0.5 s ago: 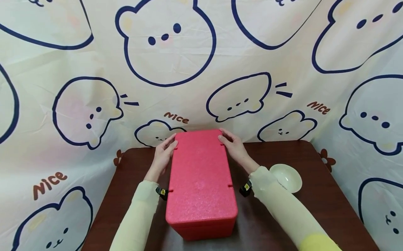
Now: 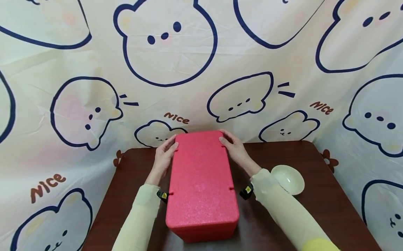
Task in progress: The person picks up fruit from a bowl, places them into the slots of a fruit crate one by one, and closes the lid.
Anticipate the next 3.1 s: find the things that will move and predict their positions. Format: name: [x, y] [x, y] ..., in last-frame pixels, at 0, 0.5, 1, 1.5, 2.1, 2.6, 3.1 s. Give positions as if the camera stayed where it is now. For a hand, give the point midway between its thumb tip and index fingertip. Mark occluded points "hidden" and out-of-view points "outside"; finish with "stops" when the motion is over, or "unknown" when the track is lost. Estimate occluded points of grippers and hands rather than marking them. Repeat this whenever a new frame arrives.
left hand: [173, 139] [173, 151] [167, 188] [168, 195] [170, 196] [170, 192] [171, 189]
right hand: [216, 134] [221, 149] [228, 185] [228, 188] stops

